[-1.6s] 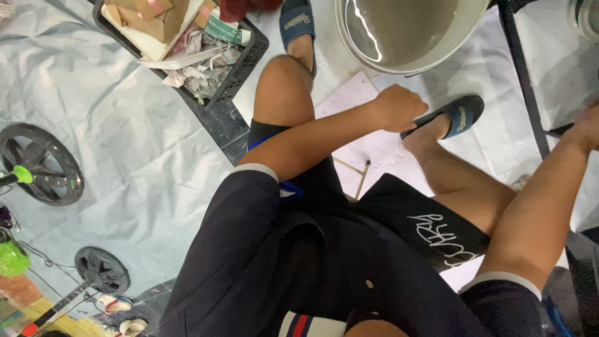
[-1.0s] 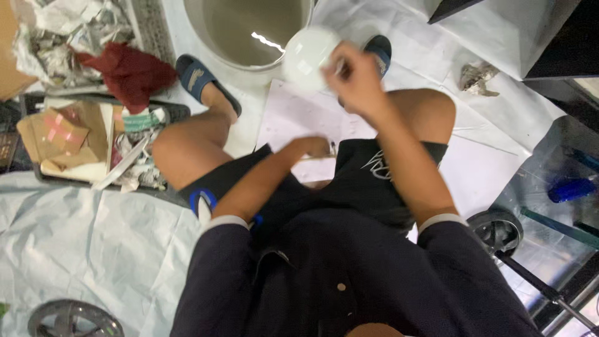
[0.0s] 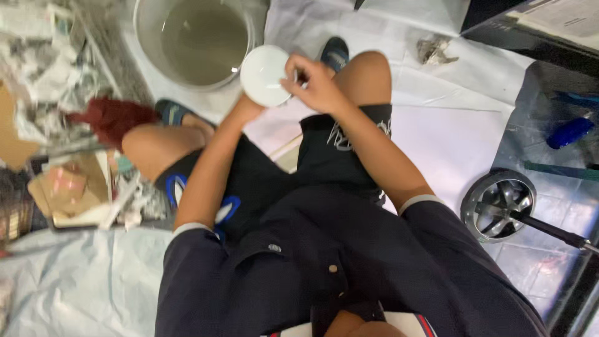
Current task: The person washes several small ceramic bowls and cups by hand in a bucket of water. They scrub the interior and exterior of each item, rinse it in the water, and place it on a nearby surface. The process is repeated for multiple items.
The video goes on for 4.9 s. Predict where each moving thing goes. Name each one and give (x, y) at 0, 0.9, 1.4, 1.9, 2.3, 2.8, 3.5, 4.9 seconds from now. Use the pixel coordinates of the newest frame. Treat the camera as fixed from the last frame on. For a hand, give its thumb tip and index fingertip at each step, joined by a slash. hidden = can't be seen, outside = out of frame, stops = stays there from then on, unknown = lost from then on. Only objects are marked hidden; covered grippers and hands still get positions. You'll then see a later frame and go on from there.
small plain white bowl: (268, 76) (207, 29) (208, 49) (209, 39) (198, 30) (192, 27) (190, 26) (231, 22)
right hand: (283, 80)/(292, 76) (208, 12)/(216, 10) (231, 38)/(232, 33) (217, 29)/(217, 28) (197, 17)/(198, 13) (187, 19)/(183, 9) (181, 10)/(182, 5) (232, 1)/(242, 0)

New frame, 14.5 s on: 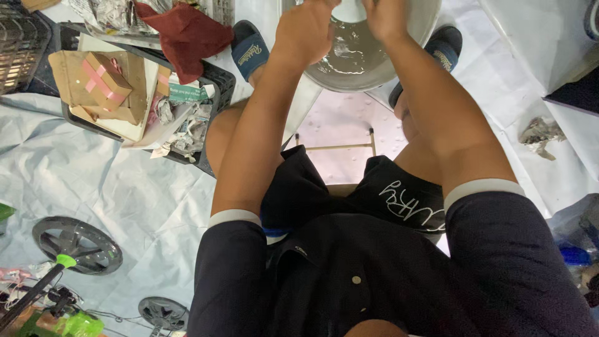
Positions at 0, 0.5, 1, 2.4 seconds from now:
small plain white bowl: (350, 7) (348, 38) (366, 5) outside
left hand: (332, 25)/(334, 2) (334, 15)/(335, 4) outside outside
right hand: outside (362, 32)/(361, 25) unknown

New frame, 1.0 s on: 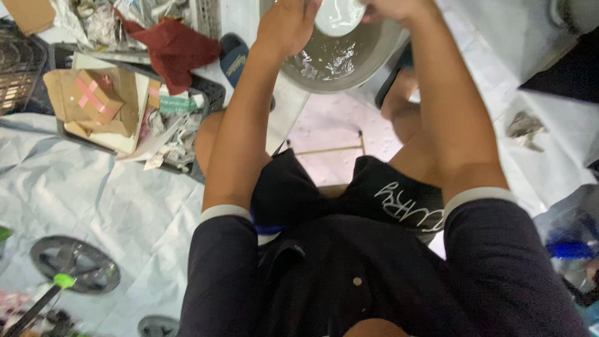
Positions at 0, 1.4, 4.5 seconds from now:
small plain white bowl: (339, 12) (329, 3) outside
left hand: (317, 4)/outside (323, 3)/outside (330, 62)/(334, 40)

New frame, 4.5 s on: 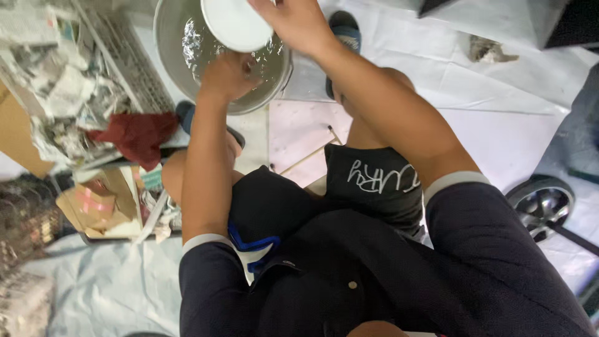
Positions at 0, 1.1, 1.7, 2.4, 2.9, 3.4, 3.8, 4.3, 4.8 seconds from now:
small bowl with colorful pattern: hidden hidden hidden (462, 71) (315, 49) (250, 16) (257, 30) (262, 39) (258, 46)
left hand: (259, 81)/(253, 61) (283, 49)/(286, 34) (289, 43)/(297, 24) (305, 43)/(315, 17) (244, 41)/(237, 12) (225, 56)/(208, 35) (235, 60)/(222, 42) (231, 56)/(222, 42) (238, 54)/(220, 33)

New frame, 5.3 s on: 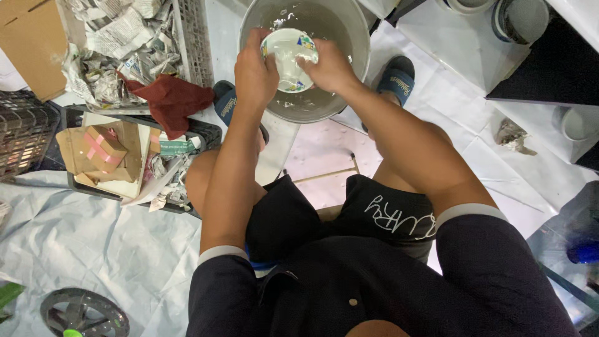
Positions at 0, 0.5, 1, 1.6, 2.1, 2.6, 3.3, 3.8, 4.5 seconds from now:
small bowl with colorful pattern: (289, 61) (295, 64) (294, 64) (302, 59) (304, 55) (301, 56) (295, 43) (285, 44) (289, 48)
left hand: (270, 55)/(269, 35) (275, 65)/(270, 43) (276, 59)/(269, 44) (284, 51)/(274, 39) (290, 57)/(275, 29) (286, 63)/(273, 36) (273, 38)/(275, 40) (257, 38)/(260, 38) (263, 35)/(262, 27)
right hand: (300, 63)/(302, 56) (307, 67)/(302, 51) (305, 55)/(305, 46) (308, 43)/(311, 40) (310, 52)/(312, 41) (308, 58)/(308, 43) (288, 74)/(286, 37) (294, 78)/(291, 67) (294, 89)/(293, 66)

